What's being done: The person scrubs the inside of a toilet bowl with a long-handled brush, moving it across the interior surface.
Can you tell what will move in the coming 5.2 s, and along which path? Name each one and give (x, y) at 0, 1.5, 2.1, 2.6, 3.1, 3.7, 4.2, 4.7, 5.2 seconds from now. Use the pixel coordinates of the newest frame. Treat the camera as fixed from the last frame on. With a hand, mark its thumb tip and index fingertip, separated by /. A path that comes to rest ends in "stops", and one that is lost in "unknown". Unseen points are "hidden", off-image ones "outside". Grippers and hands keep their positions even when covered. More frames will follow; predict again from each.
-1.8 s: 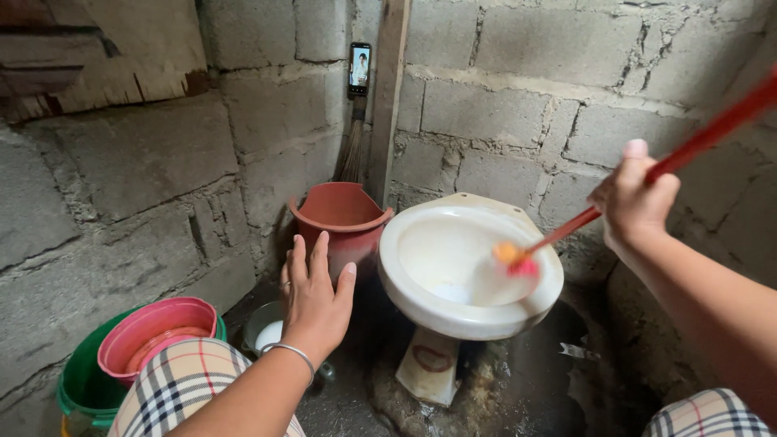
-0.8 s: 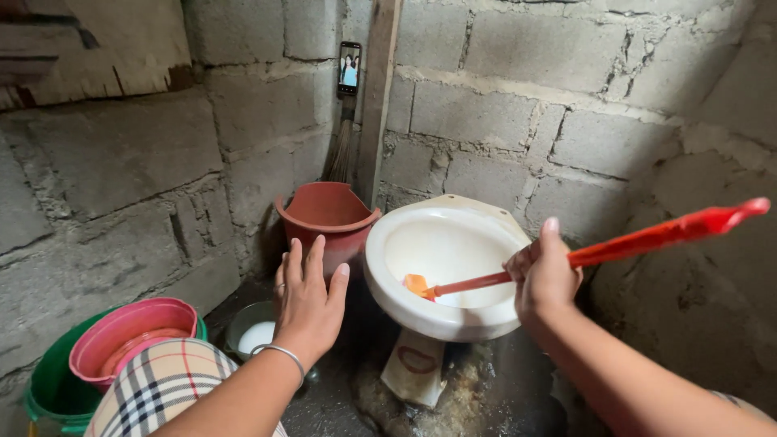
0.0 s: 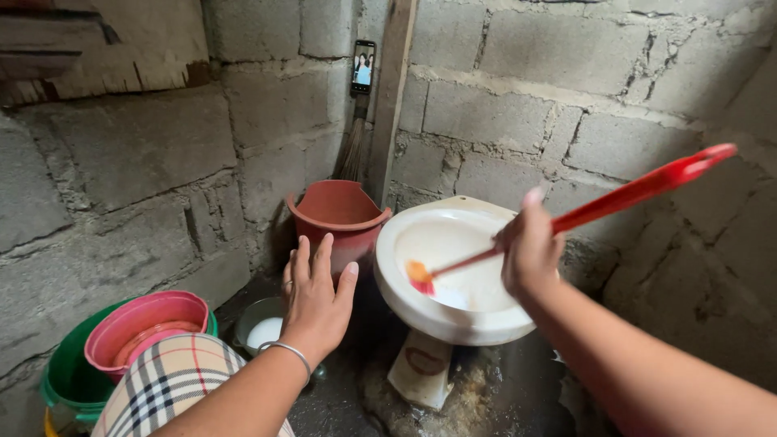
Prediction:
red long-handled toilet brush: (563, 223) (585, 234) (593, 195) (584, 214) (599, 205) (566, 238) (573, 242) (589, 227) (596, 206)
right hand: (539, 194)/(521, 227) (558, 198)/(546, 238) (574, 166)/(559, 202) (556, 187)/(545, 205) (560, 179)/(555, 202) (533, 210)/(525, 226) (543, 209)/(530, 229) (565, 194)/(548, 213) (573, 175)/(552, 209)

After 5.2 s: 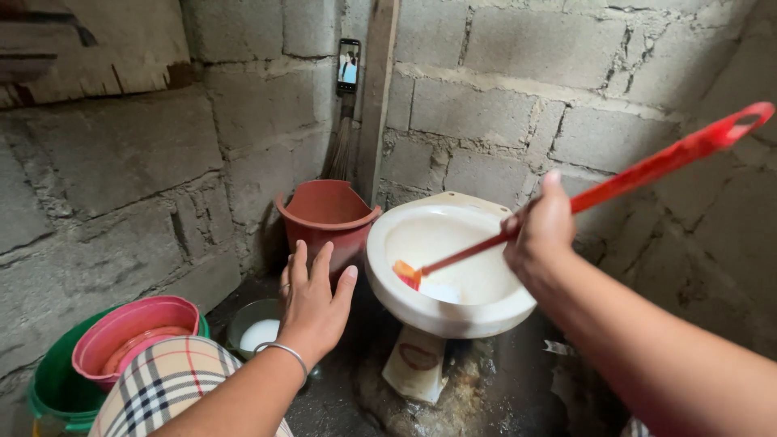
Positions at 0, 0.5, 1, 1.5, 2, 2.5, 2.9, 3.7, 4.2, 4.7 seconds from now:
red long-handled toilet brush: (582, 202) (585, 183) (575, 186) (596, 162) (602, 171) (614, 169) (628, 169) (599, 193) stops
right hand: (559, 172)/(539, 205) (565, 154)/(546, 186) (543, 159)/(535, 189) (562, 136)/(558, 179) (563, 147)/(561, 192) (573, 144)/(575, 188) (588, 140)/(590, 187) (545, 174)/(567, 213) stops

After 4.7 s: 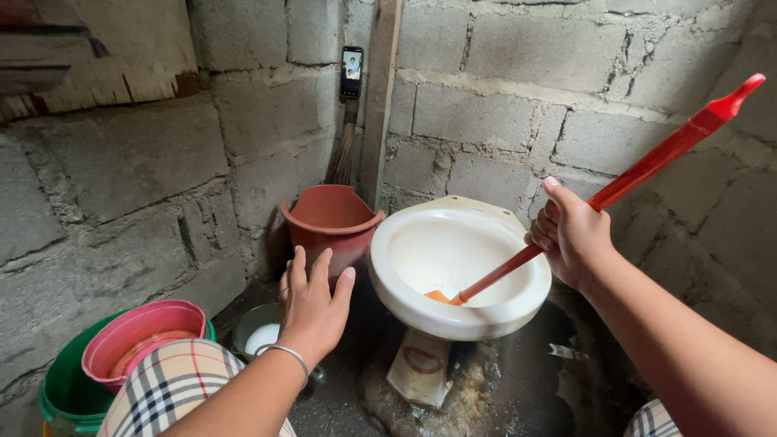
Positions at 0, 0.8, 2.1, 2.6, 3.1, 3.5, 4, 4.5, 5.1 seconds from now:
red long-handled toilet brush: (602, 199) (603, 206) (608, 214) (610, 220) stops
right hand: (547, 182)/(567, 218) (548, 188)/(568, 223) (551, 194)/(573, 230) (555, 197)/(577, 235) stops

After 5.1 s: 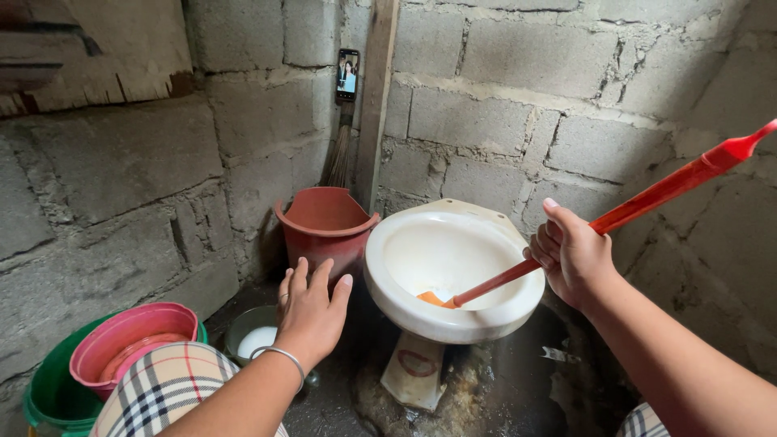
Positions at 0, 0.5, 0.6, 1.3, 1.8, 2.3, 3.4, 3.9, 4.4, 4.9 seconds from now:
red long-handled toilet brush: (602, 225) (600, 223) (601, 224) (658, 201) (641, 201) (625, 194) (617, 188) (621, 180) (618, 174) (609, 186)
right hand: (548, 203)/(569, 238) (546, 203)/(568, 238) (546, 204)/(568, 238) (626, 168)/(615, 208) (610, 169)/(606, 214) (594, 161)/(589, 207) (581, 158)/(579, 210) (580, 149)/(586, 202) (572, 148)/(578, 201) (561, 160)/(572, 210)

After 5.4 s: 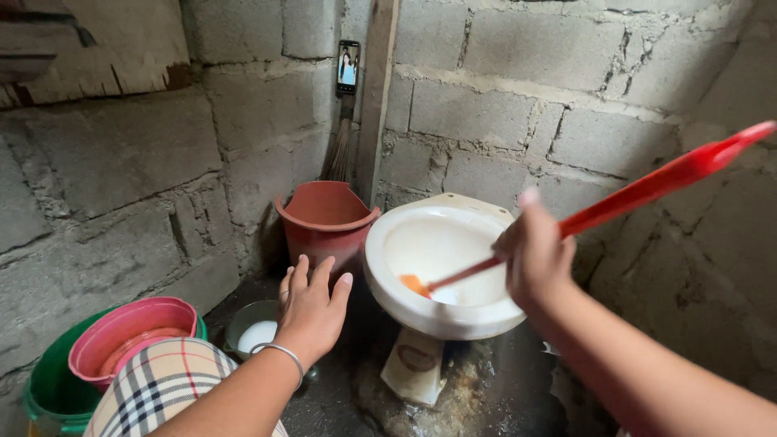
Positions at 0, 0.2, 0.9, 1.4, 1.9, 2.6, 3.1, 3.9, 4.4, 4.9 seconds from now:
red long-handled toilet brush: (572, 225) (560, 217) (548, 229) (528, 251) (538, 258) (533, 236) (546, 252) (548, 253) (540, 248) (565, 237)
right hand: (534, 190)/(532, 234) (530, 185)/(524, 227) (521, 194)/(513, 235) (506, 211)/(493, 247) (518, 215)/(509, 240) (503, 218)/(486, 233) (498, 237)/(489, 243) (507, 237)/(496, 248) (496, 231)/(486, 251) (520, 213)/(511, 242)

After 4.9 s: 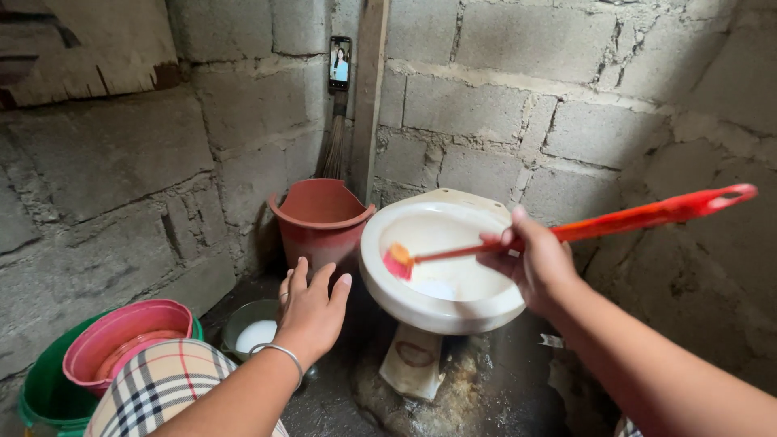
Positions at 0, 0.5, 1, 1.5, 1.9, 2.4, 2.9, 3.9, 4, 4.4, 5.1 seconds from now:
red long-handled toilet brush: (565, 233) (569, 220) (570, 215) (571, 223) (577, 219) (547, 243) (560, 243) (624, 176) (623, 172) (615, 159) (606, 204)
left hand: (346, 281)/(331, 265) (346, 280)/(331, 264) (346, 280)/(329, 262) (346, 281)/(330, 262) (346, 280)/(331, 261) (346, 279)/(325, 253) (347, 279)/(321, 248) stops
right hand: (519, 209)/(510, 238) (525, 198)/(513, 228) (518, 200)/(513, 227) (518, 210)/(515, 236) (522, 204)/(518, 228) (506, 227)/(505, 250) (513, 227)/(515, 252) (561, 174)/(572, 203) (565, 168)/(574, 199) (554, 166)/(572, 195) (546, 204)/(587, 234)

